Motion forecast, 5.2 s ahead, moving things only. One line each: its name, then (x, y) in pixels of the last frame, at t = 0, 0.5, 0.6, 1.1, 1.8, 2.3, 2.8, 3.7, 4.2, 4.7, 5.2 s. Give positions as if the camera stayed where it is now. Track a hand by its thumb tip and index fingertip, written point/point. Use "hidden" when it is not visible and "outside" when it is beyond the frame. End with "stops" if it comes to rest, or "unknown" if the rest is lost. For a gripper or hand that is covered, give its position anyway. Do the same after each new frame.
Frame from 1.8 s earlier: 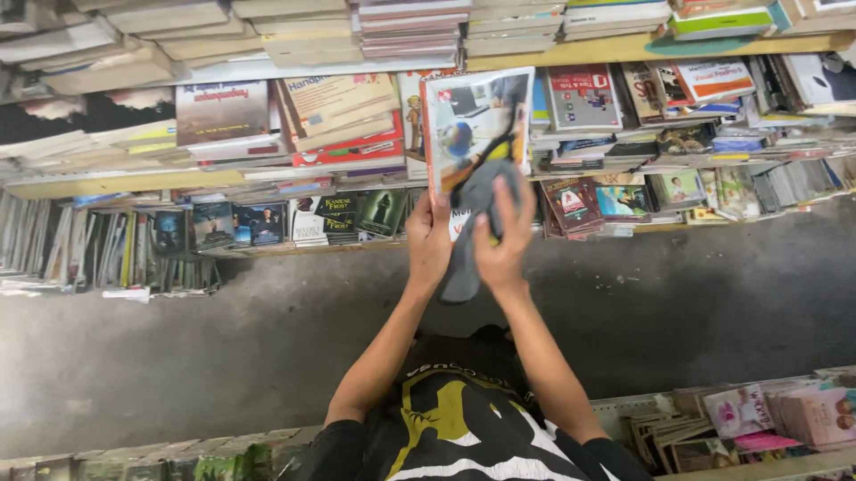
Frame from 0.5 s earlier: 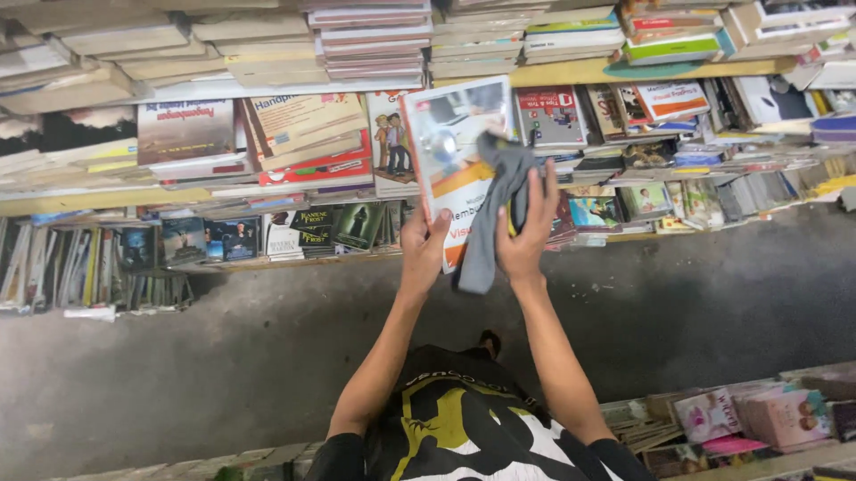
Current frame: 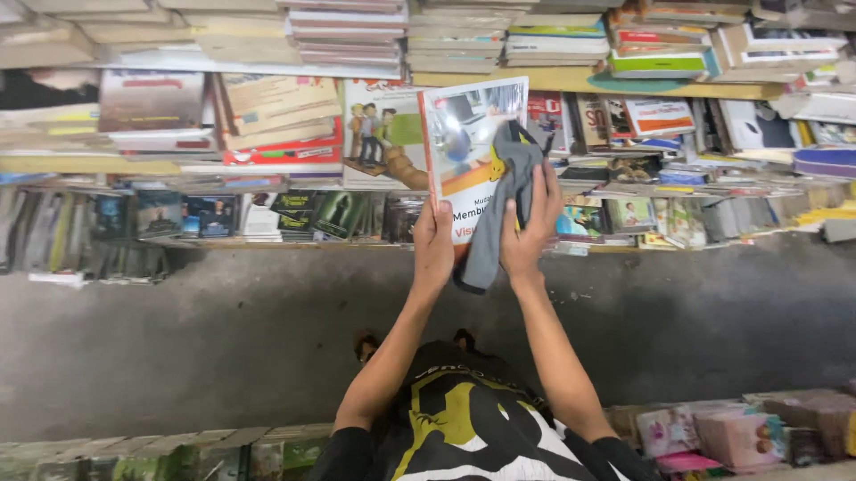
white and orange book: (476, 168) (517, 176) (513, 164) (493, 152) (506, 152) (509, 153) (512, 148) (442, 173) (368, 178) (347, 189) (338, 189)
gray and yellow cloth: (504, 198) (523, 189) (501, 206) (483, 209) (508, 182) (509, 182) (507, 207) (440, 245) (376, 242) (361, 228) (358, 214)
left hand: (444, 203)/(451, 190) (482, 202)/(489, 202) (476, 188)/(486, 192) (454, 188)/(467, 189) (471, 176)/(483, 172) (474, 188)/(484, 186) (477, 186)/(486, 182) (400, 224)/(422, 215) (330, 222)/(350, 215) (301, 224)/(323, 229) (297, 221)/(318, 213)
right hand: (504, 202)/(526, 168) (524, 195)/(544, 165) (491, 217)/(503, 189) (478, 224)/(486, 193) (510, 182)/(535, 150) (509, 189)/(534, 155) (506, 216)/(529, 182) (434, 264)/(453, 229) (381, 254)/(399, 220) (368, 236)/(389, 200) (363, 218)/(386, 185)

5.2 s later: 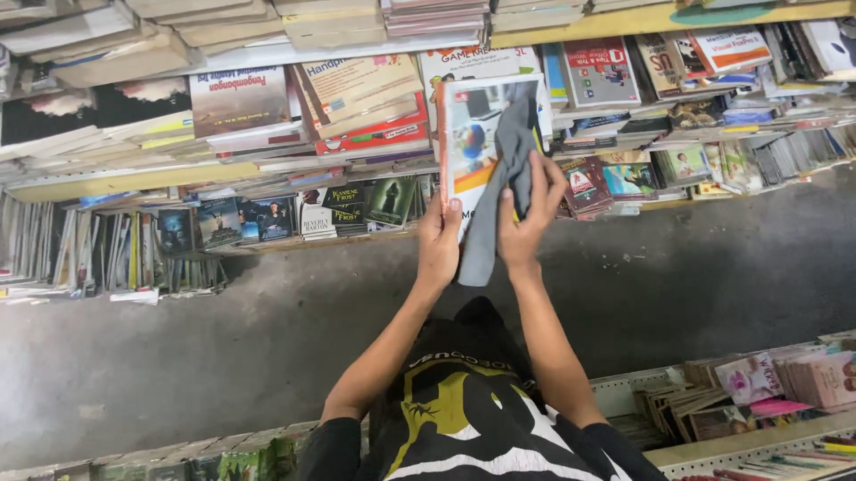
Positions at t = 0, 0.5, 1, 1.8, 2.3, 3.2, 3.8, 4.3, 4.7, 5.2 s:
white and orange book: (492, 160) (505, 153) (523, 126) (580, 135) (575, 127) (585, 128) (581, 134) (580, 135) (593, 134) (578, 132)
gray and yellow cloth: (503, 184) (506, 180) (525, 181) (586, 168) (576, 181) (581, 183) (593, 160) (600, 157) (608, 151) (593, 158)
left hand: (457, 195)/(468, 186) (468, 188)/(480, 182) (494, 162)/(502, 152) (548, 176)/(554, 181) (544, 172)/(551, 166) (551, 172)/(555, 167) (550, 166)/(553, 156) (546, 173)/(552, 169) (562, 168)/(565, 158) (540, 171)/(543, 168)
right hand: (507, 187)/(533, 152) (506, 186)/(534, 148) (527, 193)/(545, 160) (582, 174)/(605, 139) (575, 195)/(592, 162) (580, 197)/(599, 168) (596, 161)/(617, 129) (601, 160)/(626, 126) (611, 158)/(637, 122) (592, 166)/(612, 133)

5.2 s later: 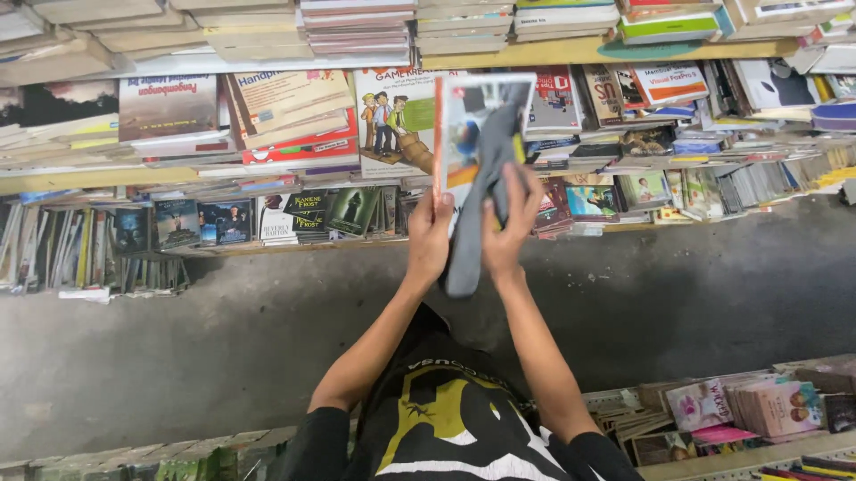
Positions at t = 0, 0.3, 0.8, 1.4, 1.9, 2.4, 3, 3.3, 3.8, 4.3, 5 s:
white and orange book: (483, 160) (478, 173) (452, 189) (343, 167) (289, 163) (326, 153) (471, 166) (501, 159) (462, 155) (417, 160) (359, 154)
gray and yellow cloth: (488, 190) (502, 181) (480, 175) (329, 206) (272, 223) (312, 220) (491, 166) (500, 194) (481, 195) (429, 241) (483, 208)
left hand: (442, 198)/(452, 194) (433, 209)/(447, 199) (431, 215)/(444, 220) (297, 193)/(314, 215) (242, 194)/(269, 199) (280, 187)/(301, 182) (429, 195)/(443, 204) (463, 183)/(477, 203) (414, 184)/(432, 201) (417, 211)/(425, 182) (329, 198)/(328, 170)
right hand: (487, 197)/(506, 166) (504, 179)/(527, 150) (482, 173)/(511, 142) (329, 221)/(341, 186) (272, 236)/(281, 205) (313, 231)/(322, 201) (496, 168)/(515, 137) (507, 199)/(521, 168) (493, 193)/(502, 162) (412, 204)/(463, 162) (487, 203)/(535, 221)

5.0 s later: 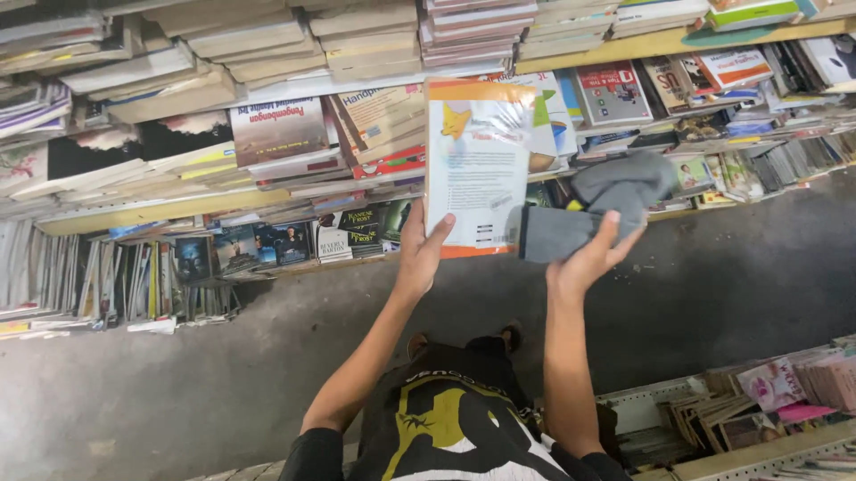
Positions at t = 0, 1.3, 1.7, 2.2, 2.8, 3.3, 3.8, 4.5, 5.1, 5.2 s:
white and orange book: (477, 168) (601, 146) (596, 146) (583, 149) (536, 153) (515, 158) (475, 163) (480, 157) (550, 149) (533, 144)
gray and yellow cloth: (595, 208) (594, 169) (593, 172) (573, 171) (578, 178) (529, 183) (494, 184) (516, 189) (561, 177) (550, 196)
left hand: (453, 213)/(444, 187) (566, 208)/(570, 196) (575, 201)/(565, 183) (545, 205)/(544, 180) (536, 212)/(525, 193) (498, 226)/(490, 212) (461, 224)/(447, 228) (464, 212)/(455, 225) (521, 203)/(520, 217) (509, 201)/(511, 216)
right hand: (607, 203)/(646, 216) (594, 221)/(595, 179) (587, 207)/(594, 168) (561, 202)/(579, 163) (576, 184)/(590, 153) (524, 189)/(539, 160) (480, 200)/(505, 164) (515, 201)/(533, 165) (547, 200)/(569, 165) (536, 223)/(551, 190)

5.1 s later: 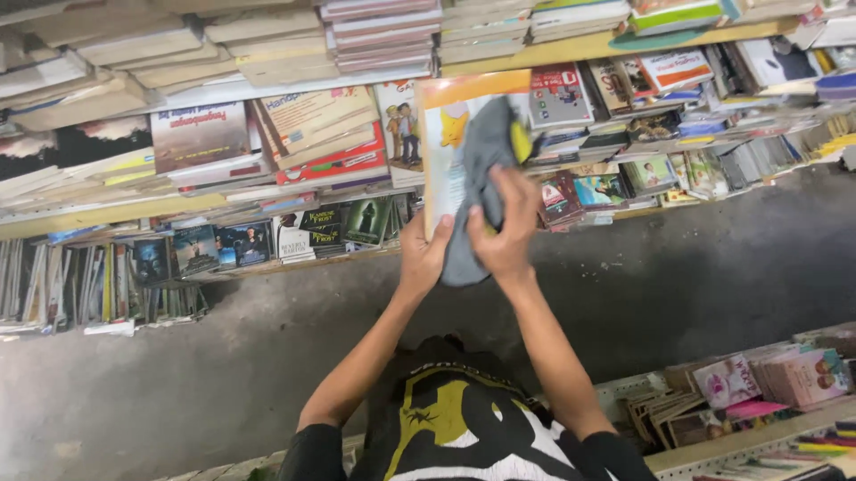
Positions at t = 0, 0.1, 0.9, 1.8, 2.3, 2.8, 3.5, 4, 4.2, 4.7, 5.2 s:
white and orange book: (476, 155) (462, 150) (502, 149) (512, 148) (500, 154) (502, 161) (496, 158) (501, 152) (502, 152) (499, 151) (482, 155)
gray and yellow cloth: (486, 184) (479, 203) (506, 197) (504, 204) (523, 188) (526, 184) (513, 205) (522, 187) (502, 202) stops
left hand: (448, 210)/(447, 224) (438, 207)/(442, 222) (476, 210)/(475, 227) (484, 201)/(481, 219) (473, 202)/(478, 215) (476, 208)/(479, 224) (471, 202)/(479, 220) (476, 201)/(479, 221) (478, 198)/(481, 219) (475, 204)/(478, 222) (453, 200)/(464, 222)
right hand: (473, 208)/(493, 173) (467, 230)/(479, 197) (496, 223)/(511, 194) (494, 229)/(510, 204) (518, 200)/(532, 176) (524, 188)/(542, 163) (510, 219)/(522, 194) (522, 191)/(538, 165) (493, 226)/(507, 195) (497, 234)/(508, 200) (501, 224)/(512, 194)

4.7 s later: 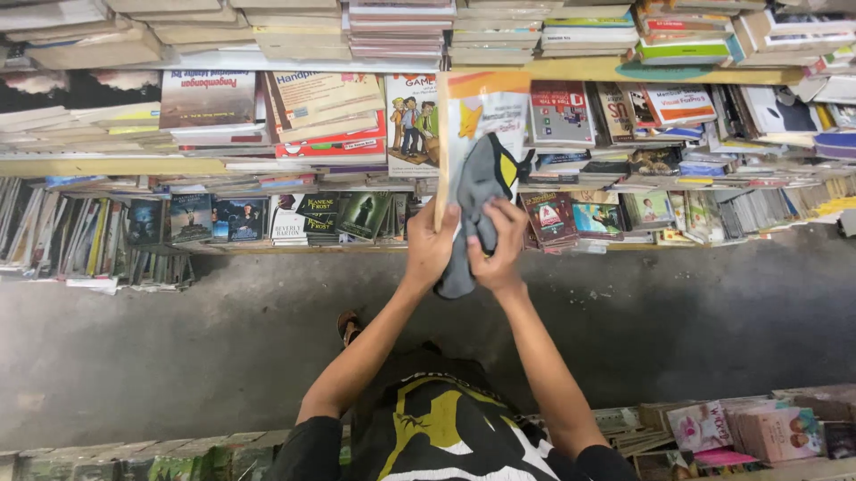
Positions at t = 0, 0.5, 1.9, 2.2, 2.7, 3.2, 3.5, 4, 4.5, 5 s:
white and orange book: (483, 155) (466, 156) (473, 175) (463, 171) (467, 172) (414, 158) (411, 180) (385, 169) (403, 150) (428, 150)
gray and yellow cloth: (476, 208) (478, 212) (487, 194) (480, 205) (481, 192) (429, 195) (432, 207) (391, 211) (417, 203) (451, 197)
left hand: (452, 205)/(453, 223) (431, 197)/(440, 221) (435, 210)/(444, 238) (428, 208)/(437, 237) (434, 213)/(433, 235) (401, 207)/(394, 226) (389, 221)/(384, 240) (365, 212)/(367, 233) (379, 195)/(383, 222) (397, 201)/(404, 222)
right hand: (469, 237)/(485, 204) (476, 228)/(490, 200) (485, 196)/(501, 168) (478, 212)/(490, 184) (477, 196)/(493, 169) (415, 216)/(435, 181) (424, 216)/(441, 184) (377, 235)/(392, 201) (402, 230)/(417, 197) (442, 217)/(458, 187)

